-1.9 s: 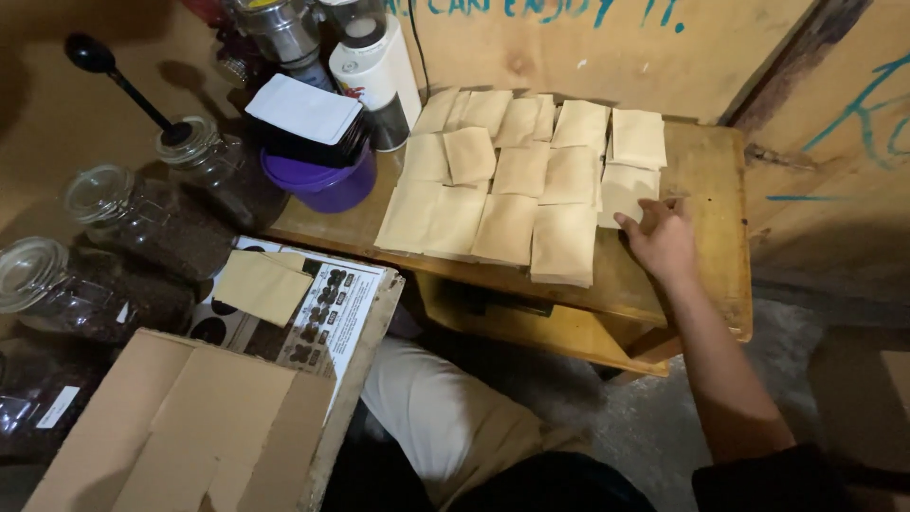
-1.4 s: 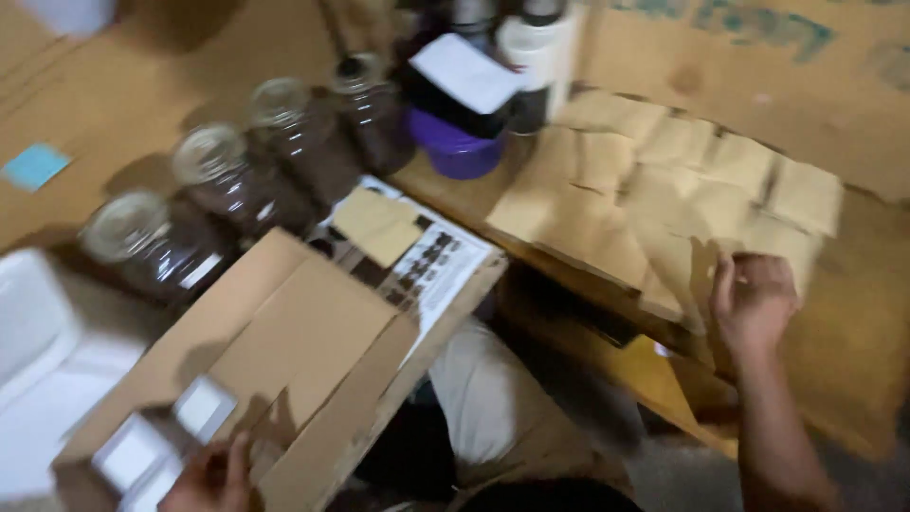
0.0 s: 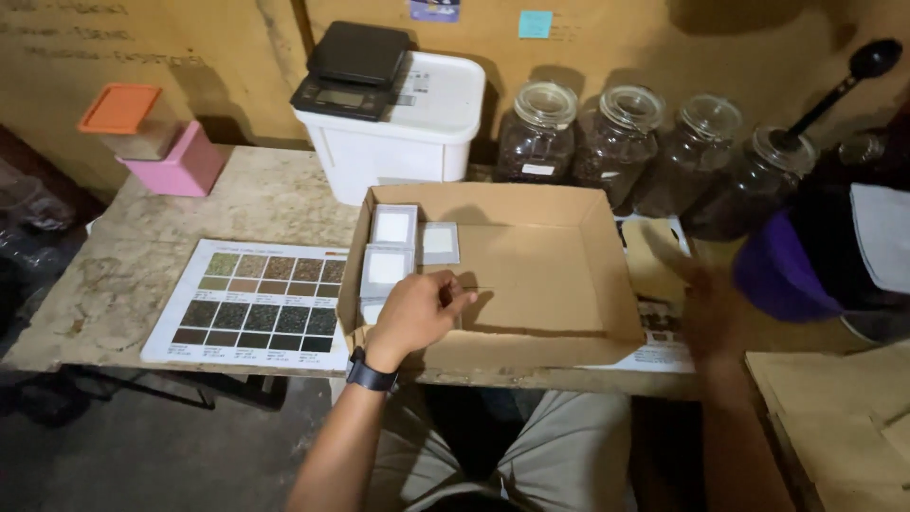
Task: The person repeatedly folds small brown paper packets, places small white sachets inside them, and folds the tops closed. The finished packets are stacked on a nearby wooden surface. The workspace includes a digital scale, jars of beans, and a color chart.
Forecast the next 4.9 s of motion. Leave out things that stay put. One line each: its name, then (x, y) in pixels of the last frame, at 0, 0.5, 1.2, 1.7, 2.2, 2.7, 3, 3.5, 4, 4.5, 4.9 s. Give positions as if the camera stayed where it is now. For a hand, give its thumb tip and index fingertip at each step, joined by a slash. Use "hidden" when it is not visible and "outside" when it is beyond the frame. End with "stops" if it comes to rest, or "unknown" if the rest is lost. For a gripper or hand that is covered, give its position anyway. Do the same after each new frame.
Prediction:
brown paper packet: (654, 259) (489, 263) (456, 254) (441, 267) (442, 266) (446, 270) (446, 271) (445, 271) (441, 278) (438, 256) (412, 246)
left hand: (471, 297)/(457, 302) (444, 261)/(450, 273) (437, 263)/(436, 274) (450, 273)/(452, 296) (454, 282)/(454, 303) (461, 289)/(459, 304) (461, 288)/(459, 306) (459, 286)/(460, 304) (448, 300)/(449, 298) (448, 293)/(446, 299) (443, 292)/(440, 300)
right hand: (702, 269)/(698, 272) (539, 252)/(530, 251) (456, 281)/(460, 266) (451, 295)/(453, 281) (452, 300)/(457, 284) (455, 300)/(460, 290) (455, 301)/(460, 292) (458, 297)/(462, 292) (460, 292)/(460, 283) (454, 289)/(461, 280) (470, 287)/(462, 283)

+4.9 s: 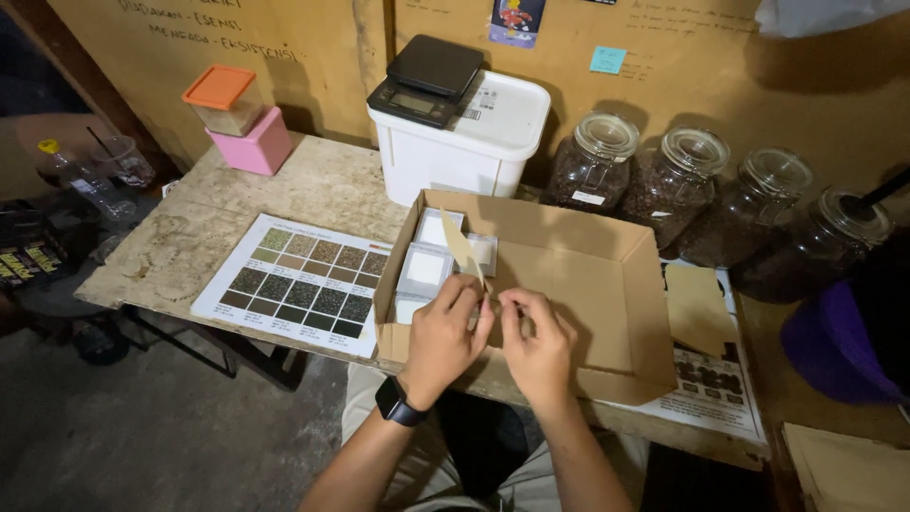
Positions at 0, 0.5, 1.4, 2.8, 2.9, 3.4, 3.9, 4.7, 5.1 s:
brown paper packet: (462, 250) (468, 267) (486, 263) (469, 293) (471, 294) (478, 287) (426, 260) stops
small white sachet: (482, 253) (482, 253) (482, 253) (482, 253) (482, 253) (482, 253) (482, 253) (470, 238) (506, 235)
left hand: (485, 299)/(481, 307) (493, 306)/(492, 312) (494, 295)/(468, 258) (462, 272)/(462, 238) (468, 273)/(466, 237) (469, 278)/(468, 241) (394, 243)/(393, 233) (388, 239)/(403, 234) (392, 240)/(407, 235)
right hand: (511, 300)/(505, 294) (516, 298)/(505, 305) (520, 301)/(516, 294) (480, 343)/(479, 325) (480, 345)/(481, 327) (477, 339)/(482, 328) (512, 278)/(507, 265) (477, 270)/(477, 272) (529, 221)/(515, 228)

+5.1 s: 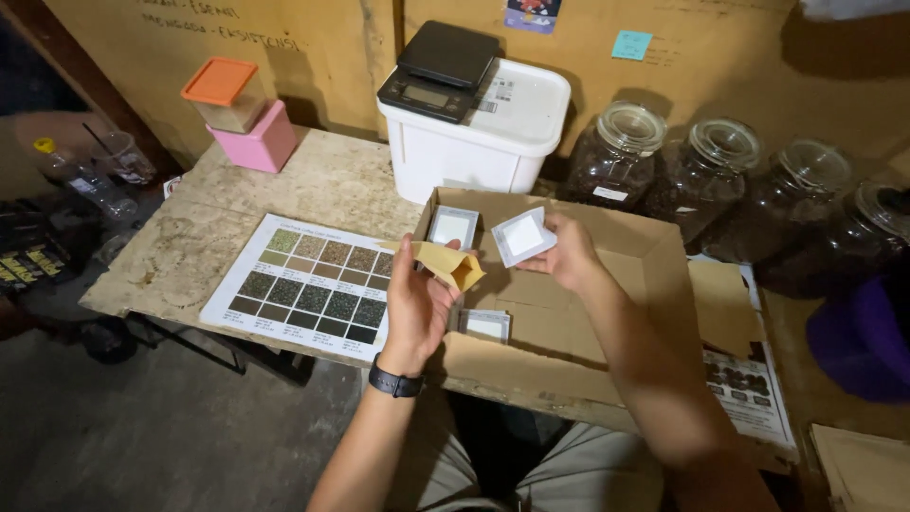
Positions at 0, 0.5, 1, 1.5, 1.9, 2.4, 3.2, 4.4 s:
brown paper packet: (444, 263) (445, 262) (438, 258) (432, 256) (434, 261) (441, 261) (459, 275) (556, 337)
small white sachet: (523, 236) (557, 230) (505, 283) (493, 281) (492, 283) (486, 282) hidden hidden
left hand: (404, 244)/(418, 236) (404, 241)/(422, 244) (400, 241)/(420, 236) (403, 244)/(419, 235) (400, 246)/(424, 238) (405, 245)/(428, 235) (424, 246)/(447, 241) (486, 309)/(477, 333)
right hand: (543, 217)/(527, 224) (536, 234)/(556, 209) (501, 287)/(500, 288) (484, 276)/(472, 282) (498, 282)/(489, 282) (491, 282)/(481, 277) (478, 302)/(479, 310) (589, 335)/(565, 324)

